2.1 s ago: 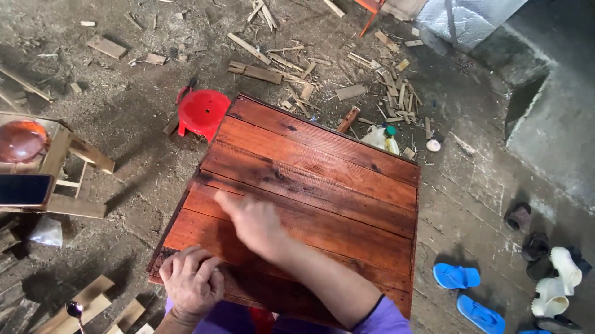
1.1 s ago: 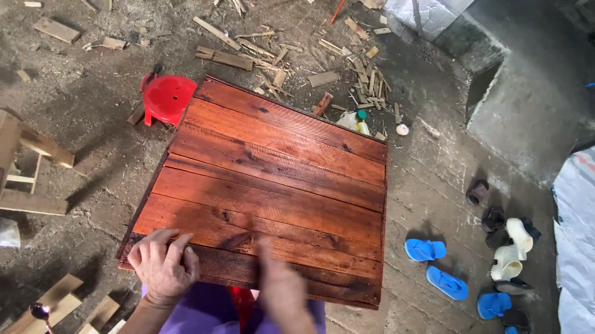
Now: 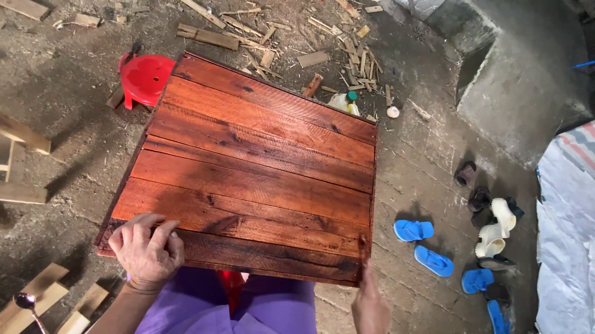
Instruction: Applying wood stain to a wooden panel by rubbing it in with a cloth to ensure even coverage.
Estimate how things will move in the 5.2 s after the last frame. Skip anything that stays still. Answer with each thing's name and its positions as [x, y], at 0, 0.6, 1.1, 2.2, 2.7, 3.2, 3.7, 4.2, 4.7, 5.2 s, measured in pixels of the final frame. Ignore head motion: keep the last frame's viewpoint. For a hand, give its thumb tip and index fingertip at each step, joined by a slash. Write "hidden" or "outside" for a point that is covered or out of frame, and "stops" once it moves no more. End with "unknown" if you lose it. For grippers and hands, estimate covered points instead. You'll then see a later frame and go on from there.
small stain-covered brush: [363, 255] [282, 227] [213, 233] [161, 135] [149, 74] [301, 120] [228, 83] [267, 98] [369, 131] [356, 213]
red-stained wooden plank panel: [251, 169] [251, 175] [251, 175] [251, 172] [250, 173] [242, 169] [243, 167] [242, 167] [266, 166] [266, 165]
left hand: [165, 235]/[176, 221] [212, 250]/[215, 234] [222, 254]/[231, 239] [151, 173]/[149, 140] [148, 110]/[141, 84] [290, 140]/[292, 121] [214, 102]/[214, 87] [257, 118]/[256, 102] [354, 144]/[361, 128] [325, 224]/[347, 208]
right hand: [368, 286]/[369, 259] [279, 262]/[272, 258] [229, 285]/[216, 262] [347, 249]/[352, 235] [347, 251]/[349, 239] [347, 250]/[347, 239] [349, 252]/[345, 242] [345, 256]/[342, 243] [348, 259]/[347, 245] [351, 261]/[362, 253]

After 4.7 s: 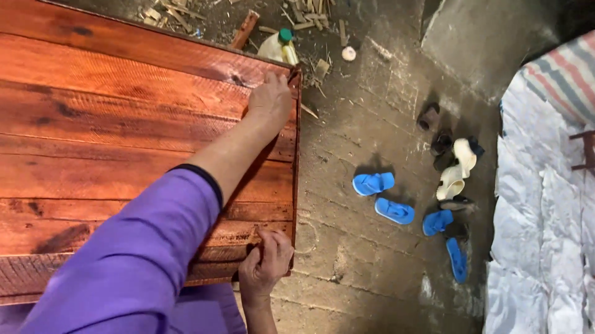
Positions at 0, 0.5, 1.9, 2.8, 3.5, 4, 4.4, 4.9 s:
small stain-covered brush: [289, 80] [278, 187] outside [209, 208] [269, 214] [18, 253] outside outside
red-stained wooden plank panel: [125, 148] [117, 148] [111, 155] [127, 159] [117, 173] [106, 171] [121, 157] [118, 161]
left hand: [271, 100]/[280, 77] [240, 206]/[268, 182] [135, 216]/[166, 172] [167, 247]/[204, 210] [230, 235]/[264, 210] outside outside outside
right hand: [266, 247]/[260, 233] [268, 251]/[278, 241] [267, 244]/[268, 235] [270, 258]/[288, 247] [272, 261]/[288, 250] [272, 260]/[284, 250] [274, 255]/[282, 242] [270, 251]/[278, 237]

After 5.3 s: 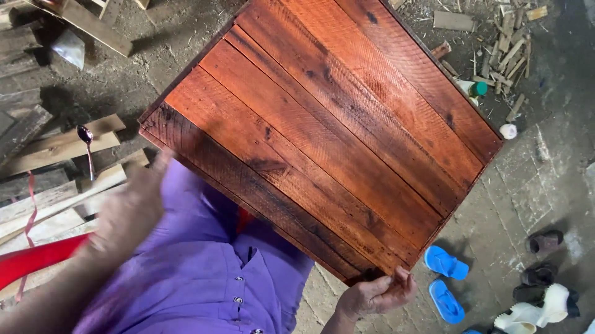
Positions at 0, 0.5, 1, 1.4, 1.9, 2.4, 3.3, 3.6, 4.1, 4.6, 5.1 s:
small stain-covered brush: [171, 148] [182, 67] [204, 49] [227, 21] outside outside [242, 4] [203, 54] [335, 126] [324, 132] [306, 64]
red-stained wooden plank panel: [321, 130] [324, 125] [320, 123] [318, 121] [319, 116] [320, 116] [328, 117] [331, 119] [327, 115] [329, 117] [332, 122]
left hand: [146, 187]/[172, 155] [147, 100]/[172, 70] [164, 78]/[195, 46] [192, 53]/[215, 19] outside [218, 19]/outside [204, 29]/[235, 1] [165, 80]/[195, 60] [286, 143]/[324, 116] [281, 158]/[319, 129] [264, 96]/[287, 69]
right hand: [391, 282]/[410, 277] [388, 280]/[408, 273] [391, 277]/[407, 268] [387, 276]/[405, 265] [385, 273]/[401, 265] [386, 272]/[398, 262] [388, 271]/[399, 260] [388, 270]/[398, 258] [388, 269]/[396, 259] [386, 271]/[393, 262] [385, 275]/[393, 264]

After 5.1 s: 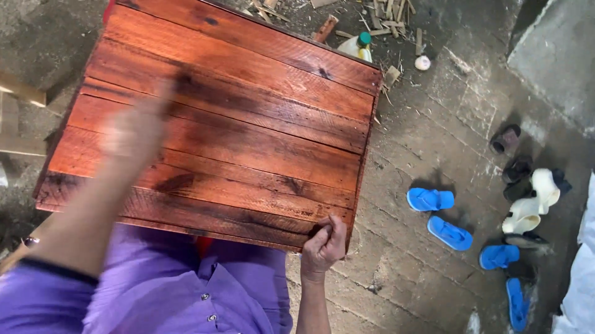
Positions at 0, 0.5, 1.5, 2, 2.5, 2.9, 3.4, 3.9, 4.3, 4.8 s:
small stain-covered brush: [175, 84] [277, 130] [337, 127] [134, 3] [371, 140] [235, 32] [224, 23] outside [339, 63] [372, 81]
left hand: [151, 127]/[162, 96] [241, 161]/[265, 136] [308, 142]/[332, 121] [137, 41]/[138, 5] [346, 164]/[367, 138] [228, 47]/[231, 41] [207, 56]/[217, 23] [156, 23]/outside [325, 86]/[337, 69] [350, 102]/[368, 82]
right hand: [330, 228]/[330, 215] [329, 228]/[329, 214] [331, 227]/[328, 213] [327, 227]/[324, 212] [339, 234]/[350, 224] [333, 234]/[342, 223] [333, 231]/[335, 220] [330, 230]/[332, 218] stops

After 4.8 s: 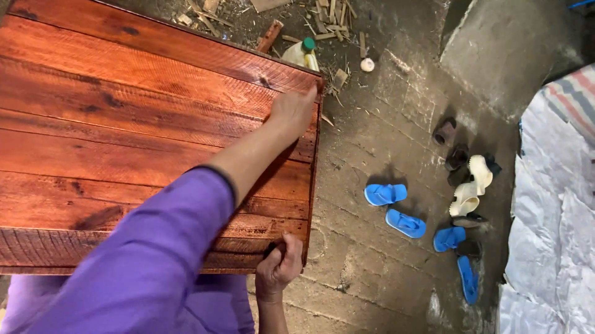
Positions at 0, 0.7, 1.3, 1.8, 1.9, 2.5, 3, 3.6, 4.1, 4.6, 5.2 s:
small stain-covered brush: [316, 89] [307, 166] [302, 189] [298, 204] [294, 224] [297, 268] [133, 250] outside outside outside outside
red-stained wooden plank panel: [144, 139] [144, 139] [145, 140] [149, 144] [147, 147] [144, 161] [144, 161] [140, 166] [137, 154] [134, 153] [137, 150]
left hand: [296, 112]/[313, 91] [283, 177]/[303, 165] [282, 199]/[298, 188] [270, 228]/[292, 216] [261, 239]/[287, 225] [263, 279]/[290, 268] [88, 307]/[130, 258] outside outside outside outside
right hand: [286, 246]/[286, 235] [287, 251]/[292, 238] [290, 252]/[304, 240] [290, 258]/[309, 245] [292, 263]/[312, 249] [351, 304]/[368, 289] [319, 261]/[331, 243] [249, 248]/[261, 233] [247, 249]/[253, 230] [244, 250]/[249, 230] [247, 247]/[248, 228]

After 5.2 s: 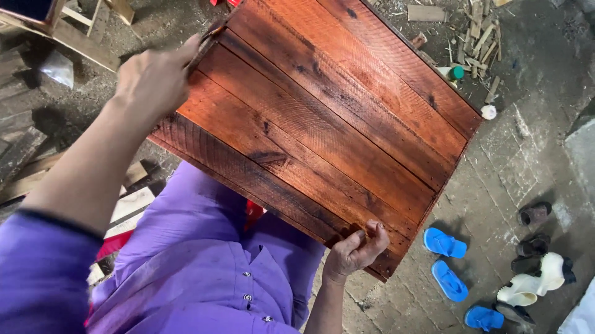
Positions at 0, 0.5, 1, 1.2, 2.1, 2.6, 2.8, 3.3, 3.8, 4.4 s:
small stain-covered brush: [205, 40] [227, 15] [256, 26] [284, 14] outside outside outside [316, 4] [358, 76] [346, 151]
left hand: [166, 74]/[194, 42] [196, 52]/[218, 17] [223, 61]/[249, 26] [259, 57]/[275, 19] outside [291, 31]/outside [270, 12]/outside [283, 36]/[302, 15] [316, 94]/[348, 71] [311, 174]/[339, 148]
right hand: [359, 239]/[376, 226] [361, 233]/[372, 220] [362, 230]/[368, 219] [364, 230]/[371, 218] [362, 226]/[365, 217] stops

